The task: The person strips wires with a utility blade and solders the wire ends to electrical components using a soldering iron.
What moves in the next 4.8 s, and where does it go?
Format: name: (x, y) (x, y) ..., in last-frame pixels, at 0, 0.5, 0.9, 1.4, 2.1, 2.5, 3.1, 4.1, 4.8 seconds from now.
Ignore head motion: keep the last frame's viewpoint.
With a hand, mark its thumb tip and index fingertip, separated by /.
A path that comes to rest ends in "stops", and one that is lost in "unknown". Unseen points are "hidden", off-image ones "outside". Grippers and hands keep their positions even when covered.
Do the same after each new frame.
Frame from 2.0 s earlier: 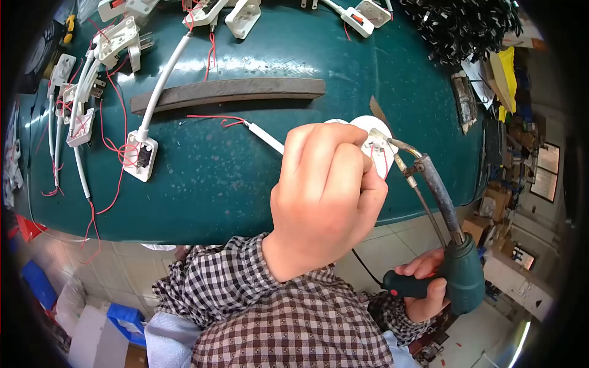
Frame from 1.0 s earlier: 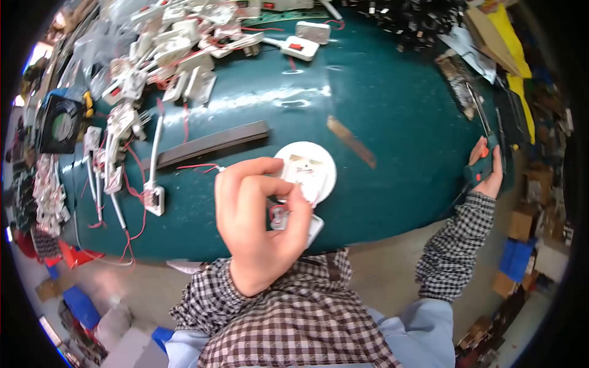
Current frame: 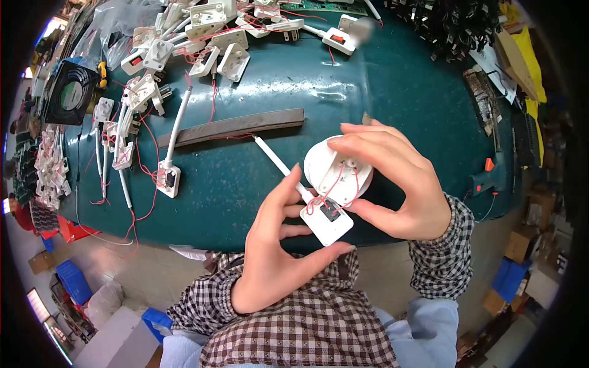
white plug housing with stem and red wires: (328, 217) (291, 244) (252, 242) (183, 233) (193, 274) (195, 284) (185, 276) (165, 283) (147, 261)
left hand: (346, 252)/(298, 165) (304, 262)/(261, 209) (248, 303)/(195, 239) (172, 286)/(107, 214) (214, 304)/(160, 220) (207, 305)/(159, 241) (196, 302)/(152, 235) (203, 291)/(139, 231) (161, 283)/(100, 216)
right hand: (357, 203)/(339, 144) (342, 231)/(350, 175) (323, 234)/(332, 180) (266, 235)/(251, 161) (258, 287)/(252, 241) (262, 296)/(252, 259) (245, 290)/(224, 254) (213, 303)/(180, 273) (306, 279)/(298, 277)

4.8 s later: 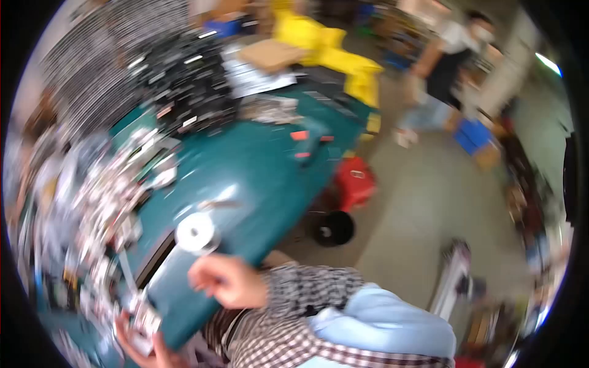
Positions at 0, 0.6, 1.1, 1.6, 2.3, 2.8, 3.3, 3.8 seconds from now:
white plug housing with stem and red wires: (141, 322) hidden (88, 366) hidden hidden hidden hidden hidden
white plug housing with stem and red wires: (166, 175) (166, 175) (166, 175) (162, 181) (170, 178) (168, 188) stops
right hand: (219, 287)/(197, 280) (189, 299)/(188, 298) (178, 294)/(160, 296) (163, 189)/(155, 180) (155, 166)/(161, 174) (154, 197)/(156, 177) (160, 190)/(163, 176) (159, 186)/(164, 173)

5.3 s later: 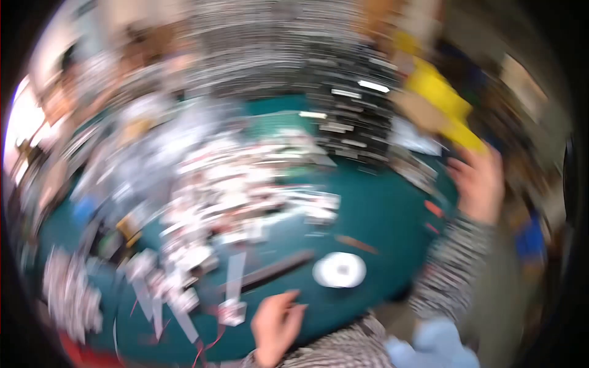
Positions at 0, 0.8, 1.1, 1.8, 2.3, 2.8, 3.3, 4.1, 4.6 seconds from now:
white plug housing with stem and red wires: (322, 202) (322, 202) (322, 202) (322, 202) (322, 202) (322, 202) (327, 211) (340, 269) (335, 288)
left hand: (301, 308)/(293, 295) (295, 313)/(291, 301) (295, 312)/(291, 301) (294, 309)/(289, 299) (295, 313)/(287, 300) (295, 313)/(290, 299) (295, 311)/(289, 296) (351, 286)/(318, 253) (323, 302)/(314, 282)
right hand: (483, 161)/(485, 143) (519, 177)/(512, 171) (447, 188)/(439, 175) (338, 220)/(329, 191) (343, 208)/(338, 186) (318, 230)/(323, 188) (321, 232)/(324, 194) (335, 294)/(344, 248) (340, 307)/(328, 272)

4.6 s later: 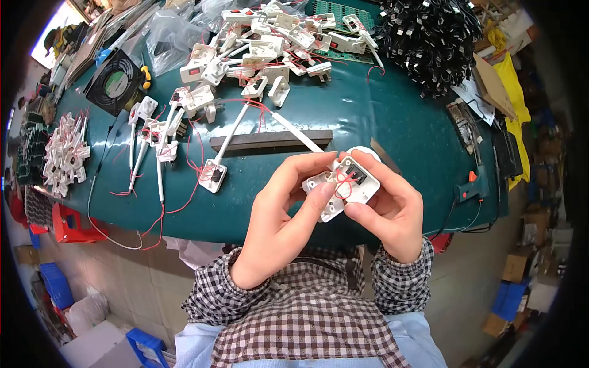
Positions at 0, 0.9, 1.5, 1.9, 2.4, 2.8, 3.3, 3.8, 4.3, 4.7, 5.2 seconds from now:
white plug housing with stem and red wires: (352, 182) (323, 187) (345, 190) (341, 179) (381, 173) (380, 174) (379, 170) (390, 169) (385, 176) (379, 184) (375, 182)
left hand: (330, 188)/(331, 155) (298, 232)/(268, 166) (322, 210)/(313, 157) (315, 194)/(314, 146) (338, 197)/(343, 164) (358, 189)/(356, 160) (361, 192)/(358, 149) (364, 185)/(358, 146) (362, 195)/(357, 157) (384, 197)/(378, 155) (383, 203)/(374, 153)
right hand: (348, 208)/(353, 152) (297, 217)/(327, 153) (330, 207)/(368, 161) (357, 187)/(360, 154) (384, 193)/(402, 172) (384, 191)/(400, 176) (392, 190)/(409, 164) (395, 186)/(409, 160) (387, 192)/(404, 165) (380, 199)/(390, 171) (382, 196)/(384, 172)

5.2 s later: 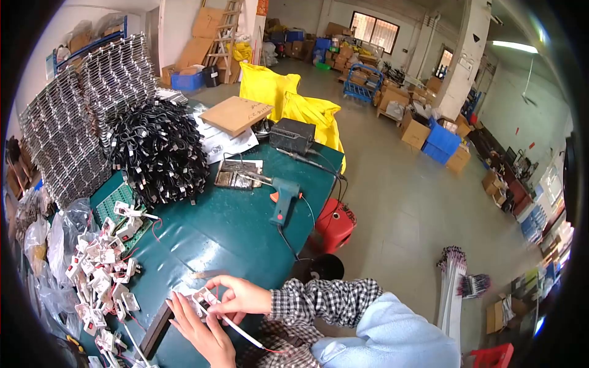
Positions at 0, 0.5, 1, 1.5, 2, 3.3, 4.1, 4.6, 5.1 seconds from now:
white plug housing with stem and red wires: (204, 301) (206, 305) (205, 311) (206, 313) (202, 319) (194, 319) (198, 315) (201, 322) (196, 321)
left hand: (210, 311)/(180, 295) (208, 328)/(178, 318) (218, 339)/(197, 321) (216, 343)/(204, 326) (218, 343)/(201, 327) (190, 324)/(184, 320) (191, 317)/(183, 316) (190, 313)/(184, 313) (191, 311)/(184, 313)
right hand: (211, 306)/(207, 287) (208, 311)/(213, 295) (221, 313)/(211, 291) (210, 307)/(209, 297) (201, 316)/(203, 307) (201, 296)/(187, 280) (202, 298)/(191, 300) (211, 306)/(196, 304) (271, 193)/(290, 185)

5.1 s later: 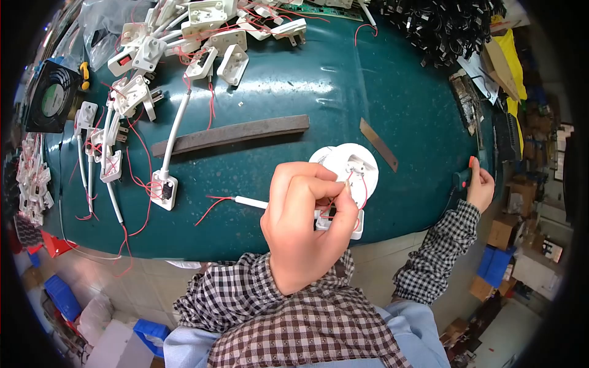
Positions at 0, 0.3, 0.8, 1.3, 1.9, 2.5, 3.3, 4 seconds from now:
green soldering gun: (483, 161) (484, 165) (508, 190) (462, 168) (466, 229) (444, 278) (423, 279) (417, 282)
white plug housing with stem and red wires: (339, 217) (340, 221) (354, 221) (355, 223) (357, 221) stops
right hand: (474, 158)/(481, 170) (469, 159)/(464, 186) (497, 189)/(495, 178) (459, 191)/(434, 139) (455, 257)/(454, 197) (430, 300)/(433, 258) (405, 299)/(421, 267) (393, 300)/(407, 281)

